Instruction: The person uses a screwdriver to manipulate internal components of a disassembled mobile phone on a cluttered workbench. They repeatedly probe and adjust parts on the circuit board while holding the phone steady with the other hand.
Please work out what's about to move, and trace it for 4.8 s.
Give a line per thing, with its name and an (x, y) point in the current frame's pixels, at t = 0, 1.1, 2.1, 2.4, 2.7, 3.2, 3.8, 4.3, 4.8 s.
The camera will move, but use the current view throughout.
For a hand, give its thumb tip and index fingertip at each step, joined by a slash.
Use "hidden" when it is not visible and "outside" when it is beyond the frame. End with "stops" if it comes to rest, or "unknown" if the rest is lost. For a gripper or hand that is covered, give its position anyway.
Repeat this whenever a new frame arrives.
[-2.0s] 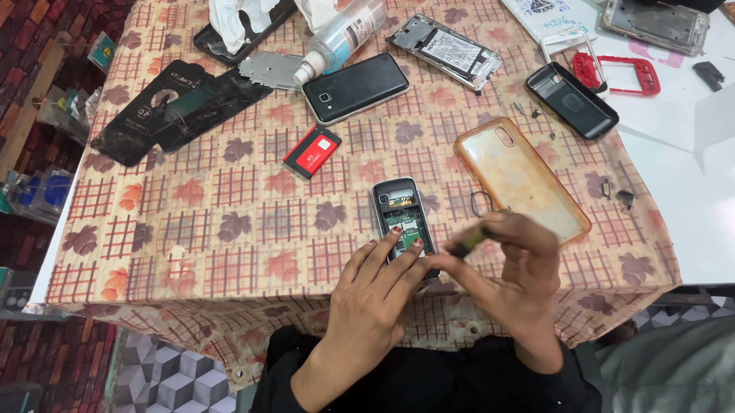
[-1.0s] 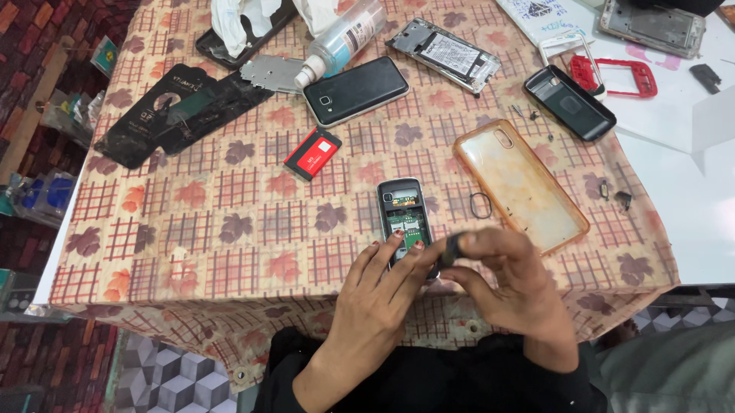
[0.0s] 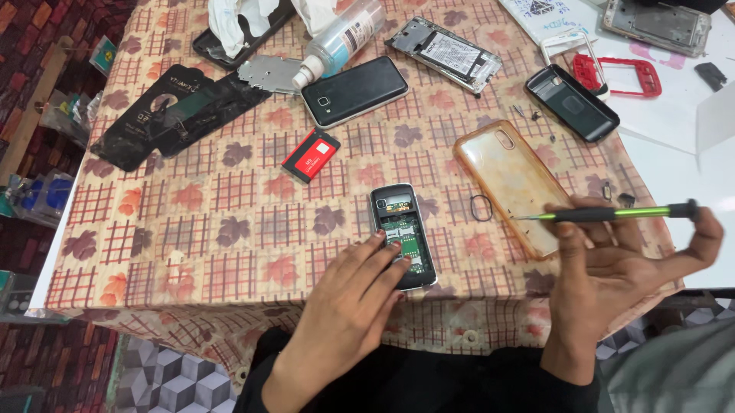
green and black screwdriver: (609, 213) (616, 226) (496, 263) (494, 264) (500, 263) (490, 266) (449, 274) (435, 281) (456, 263)
opened phone with exposed green circuit board: (403, 236) (387, 239) stops
left hand: (395, 295)/(404, 260) (382, 293)/(409, 270) (380, 290)/(412, 262) (380, 290)/(412, 261) (380, 291)/(412, 262) (381, 293)/(413, 262) (384, 295)/(413, 263) (385, 291)/(405, 266) (380, 296)/(410, 264)
right hand: (566, 222)/(684, 221) (577, 238)/(682, 237) (468, 273)/(546, 250) (467, 277)/(556, 249) (471, 276)/(564, 247) (463, 276)/(537, 257) (437, 292)/(465, 270) (439, 296)/(463, 277) (446, 279)/(492, 241)

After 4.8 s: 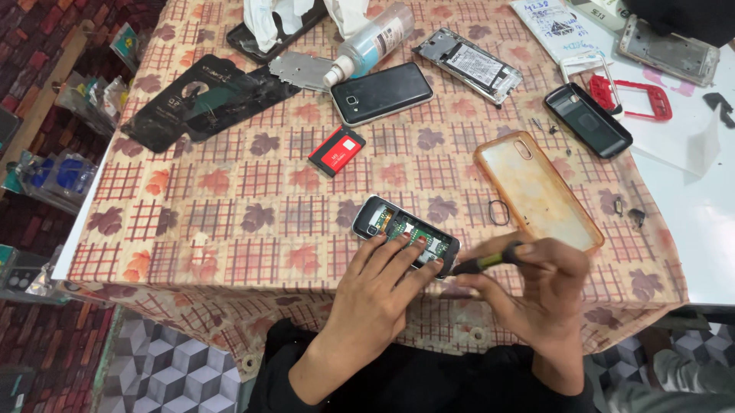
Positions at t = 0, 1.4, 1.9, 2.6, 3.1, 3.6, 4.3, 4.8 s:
green and black screwdriver: (481, 263) (542, 223) (645, 219) (618, 219) (612, 216) (606, 215) stops
opened phone with exposed green circuit board: (405, 235) (404, 234) (423, 235) (426, 228) stops
left hand: (401, 292)/(433, 262) (380, 253)/(378, 227) (379, 277)/(390, 255) (419, 289)/(423, 257) (411, 296)/(433, 261) stops
right hand: (468, 279)/(520, 242) (512, 230)/(608, 199) (616, 231)/(733, 227) (597, 231)/(680, 224) (590, 218)/(668, 218) (590, 220)/(677, 224) (593, 224)/(678, 224) (593, 230)/(685, 226)

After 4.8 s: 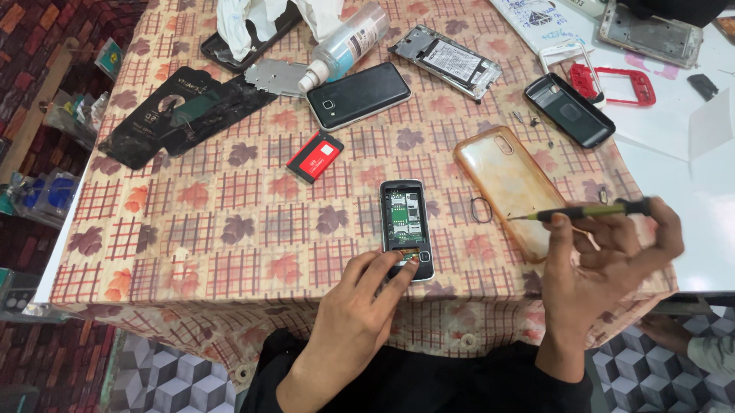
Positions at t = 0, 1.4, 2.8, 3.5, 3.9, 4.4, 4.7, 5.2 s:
green and black screwdriver: (582, 212) (519, 286) (520, 288) (440, 257) (453, 246) (464, 238) (440, 269) (478, 252)
left hand: (392, 298)/(411, 262) (402, 285)/(411, 260) (413, 289)/(418, 272) (405, 296)/(416, 268) (408, 294)/(414, 270) (393, 289)/(408, 260) (392, 291)/(406, 265) (400, 287)/(406, 262)
right hand: (570, 223)/(658, 216) (502, 286)/(517, 308) (506, 286)/(525, 284) (448, 271)/(460, 231) (458, 262)/(474, 225) (435, 252)/(495, 213) (443, 288)/(458, 256) (455, 270)/(499, 234)

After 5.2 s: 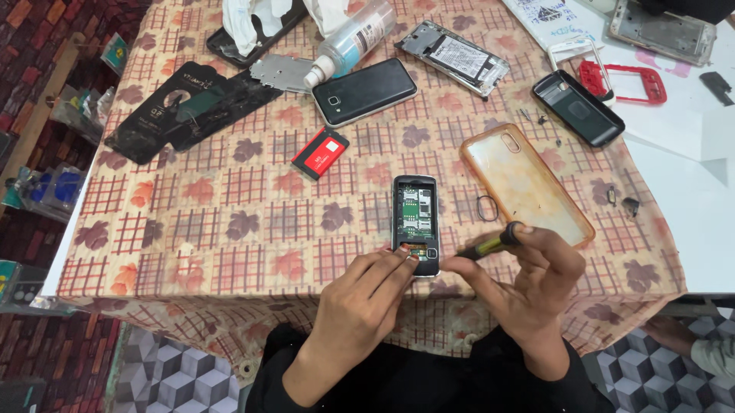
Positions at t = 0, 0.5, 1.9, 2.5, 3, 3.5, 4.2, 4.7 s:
green and black screwdriver: (481, 249) (648, 206) (596, 204) (550, 259) (523, 275) (520, 276) (520, 277) (492, 290)
left hand: (403, 283)/(410, 258) (400, 283)/(410, 261) (404, 290)/(421, 264) (409, 290)/(428, 253) (419, 291)/(427, 250) (420, 290)/(427, 252) (419, 291)/(428, 252) (427, 288)/(423, 268)
right hand: (459, 266)/(503, 231) (604, 222)/(729, 231) (566, 213)/(655, 200) (530, 257)/(624, 252) (506, 280)/(534, 263) (541, 293)/(520, 270) (504, 286)/(562, 269) (472, 300)/(547, 295)

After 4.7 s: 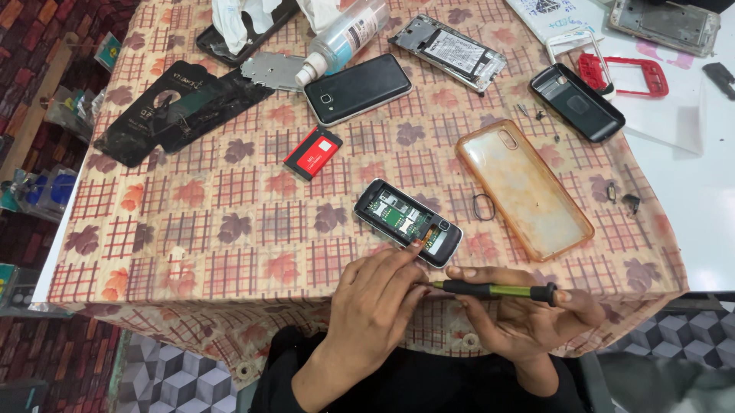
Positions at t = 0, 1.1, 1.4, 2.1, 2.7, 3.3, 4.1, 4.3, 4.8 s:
green and black screwdriver: (488, 290) (503, 288) (505, 287) (508, 287) (511, 288) (511, 289) (508, 288) stops
right hand: (469, 301)/(544, 296) (478, 286)/(560, 279) (479, 285)/(529, 274) (480, 287)/(543, 275) (485, 290)/(558, 276) (483, 290)/(561, 279) (486, 294)/(541, 273) (484, 295)/(547, 277) (476, 292)/(563, 279)

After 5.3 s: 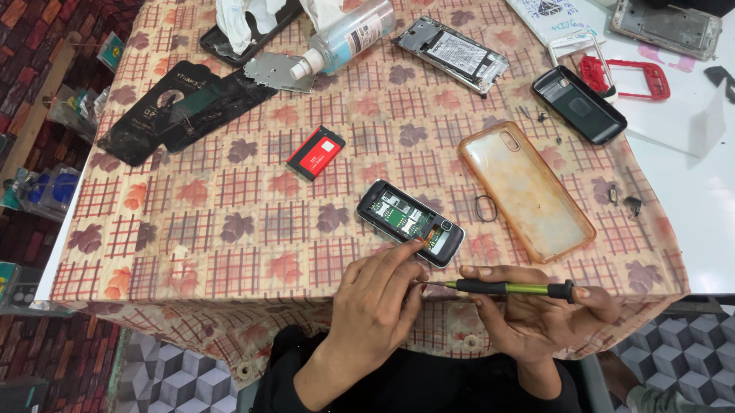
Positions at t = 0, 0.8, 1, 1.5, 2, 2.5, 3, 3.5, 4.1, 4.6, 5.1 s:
green and black screwdriver: (503, 288) (505, 288) (503, 288) (542, 274) (528, 272) (514, 268) (470, 252) (465, 238) (484, 244) (514, 242) (536, 223)
left hand: (416, 288)/(416, 270) (419, 287)/(417, 271) (419, 287)/(417, 271) (427, 294)/(431, 256) (425, 291)/(430, 254) (424, 292)/(429, 255) (422, 291)/(427, 254) (424, 291)/(427, 255) (425, 293)/(428, 255) (427, 294)/(427, 249) (422, 294)/(411, 263)
right hand: (476, 288)/(544, 281) (478, 287)/(561, 288) (481, 290)/(540, 292) (513, 272)/(608, 276) (502, 276)/(590, 272) (491, 275)/(580, 267) (460, 268)/(499, 237) (445, 261)/(498, 218) (464, 270)/(502, 237) (488, 240)/(578, 212) (510, 229)/(595, 199)

